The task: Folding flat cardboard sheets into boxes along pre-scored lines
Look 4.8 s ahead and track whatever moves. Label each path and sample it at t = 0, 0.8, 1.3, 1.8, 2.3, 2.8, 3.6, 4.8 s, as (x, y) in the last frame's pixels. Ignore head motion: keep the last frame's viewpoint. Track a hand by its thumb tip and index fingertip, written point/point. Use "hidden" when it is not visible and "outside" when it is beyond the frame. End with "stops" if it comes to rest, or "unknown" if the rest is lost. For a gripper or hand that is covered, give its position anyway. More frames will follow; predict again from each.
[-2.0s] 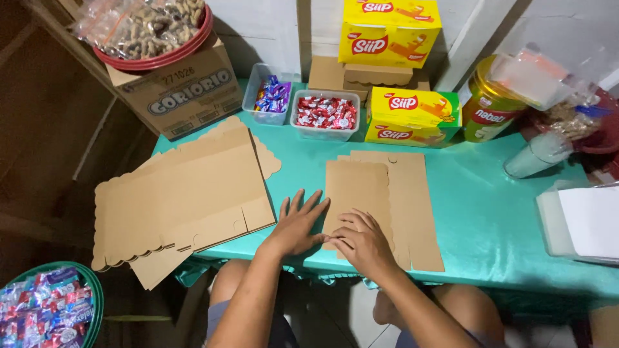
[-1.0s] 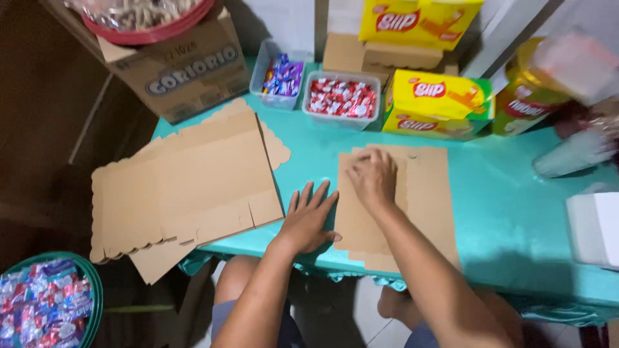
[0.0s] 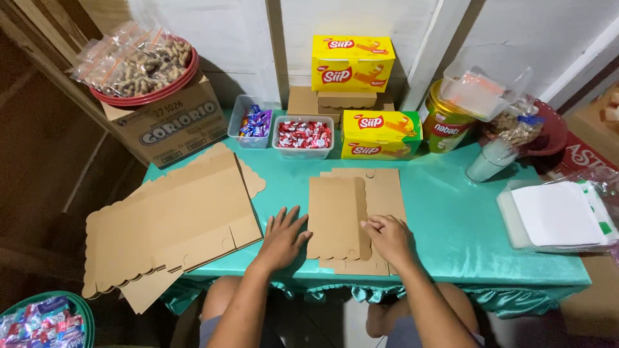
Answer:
scalloped brown cardboard box sheet: (355, 215) (360, 215) (378, 216) (382, 218) (361, 214) (360, 214) (373, 205) (364, 213)
left hand: (310, 232)/(308, 217) (327, 228)/(323, 206) (347, 239)/(346, 213) (344, 234)/(346, 214) (338, 228)/(333, 206) (331, 226)/(330, 209) (328, 241)/(319, 210) (329, 234)/(318, 211)
right hand: (364, 228)/(368, 220) (386, 214)/(393, 200) (403, 224)/(417, 198) (411, 218)/(417, 201) (399, 208)/(407, 190) (387, 220)/(388, 207) (327, 217)/(328, 213) (405, 217)/(414, 206)

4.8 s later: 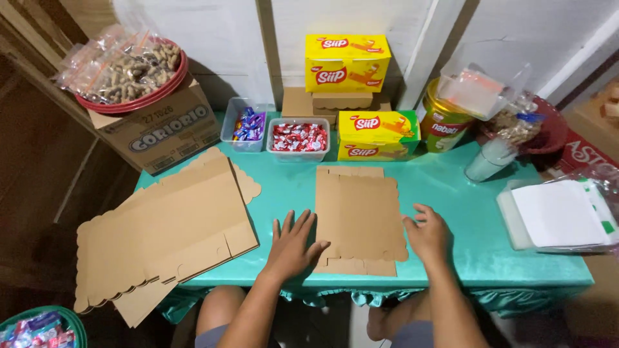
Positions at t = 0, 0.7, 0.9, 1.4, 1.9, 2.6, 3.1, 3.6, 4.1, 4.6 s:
scalloped brown cardboard box sheet: (360, 217) (362, 217) (362, 215) (361, 213) (346, 218) (363, 215) (335, 214) (331, 214) (314, 212) (314, 214)
left hand: (325, 241)/(313, 217) (339, 260)/(331, 214) (332, 245)/(328, 220) (337, 244)/(342, 232) (293, 234)/(294, 234) (344, 253)/(345, 243) (288, 225)/(268, 219) (308, 238)/(313, 221) (347, 249)/(346, 231) (360, 264)/(355, 229)
right hand: (402, 221)/(411, 209) (404, 214)/(408, 206) (415, 210)/(418, 202) (414, 212)/(418, 203) (395, 207)/(395, 203) (394, 222)/(398, 198) (398, 225)/(403, 196) (396, 220)/(405, 201) (375, 230)/(367, 211) (370, 264)/(368, 259)

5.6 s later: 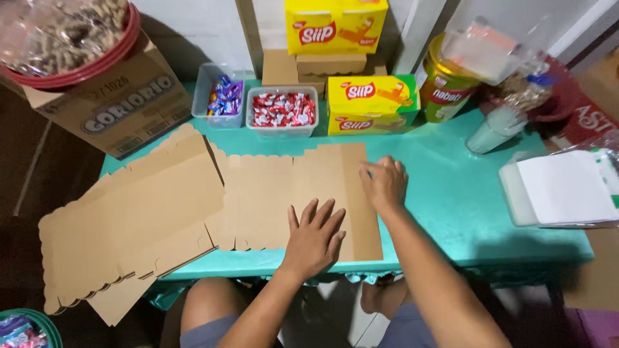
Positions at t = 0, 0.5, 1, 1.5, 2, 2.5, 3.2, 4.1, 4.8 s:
scalloped brown cardboard box sheet: (300, 196) (298, 195) (321, 199) (332, 216) (326, 258) (331, 263) (321, 245) (318, 248) (313, 249)
left hand: (342, 232)/(343, 212) (332, 230)/(331, 214) (320, 232)/(312, 206) (323, 236)/(319, 214) (317, 236)/(319, 231) (328, 228)/(329, 225) (285, 186)/(268, 160) (283, 186)/(277, 163) (279, 182)/(280, 168)
right hand: (360, 171)/(361, 172) (360, 213)/(376, 191) (408, 212)/(409, 191) (416, 200)/(424, 188) (398, 214)/(403, 200) (340, 221)/(335, 204) (312, 178)/(311, 167) (297, 169)/(294, 157) (286, 166)/(290, 157)

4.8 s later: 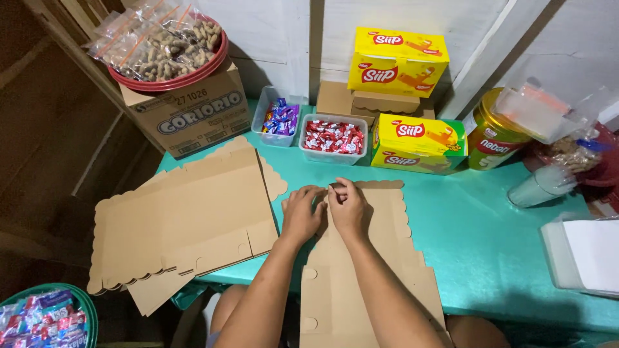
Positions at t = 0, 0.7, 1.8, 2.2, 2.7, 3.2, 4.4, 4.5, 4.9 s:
scalloped brown cardboard box sheet: (346, 276) (344, 276) (385, 254) (413, 260) (419, 270) stops
left hand: (323, 204)/(325, 191) (320, 196)/(319, 187) (334, 215)/(334, 214) (345, 238)/(346, 236) (351, 237)/(351, 235) (350, 237)/(349, 235) (357, 242)/(352, 239) stops
right hand: (330, 190)/(336, 182) (330, 194)/(330, 191) (346, 215)/(349, 209) (362, 237)/(358, 237) (357, 243)/(360, 239) (361, 246)/(364, 241) (360, 240)/(357, 237) stops

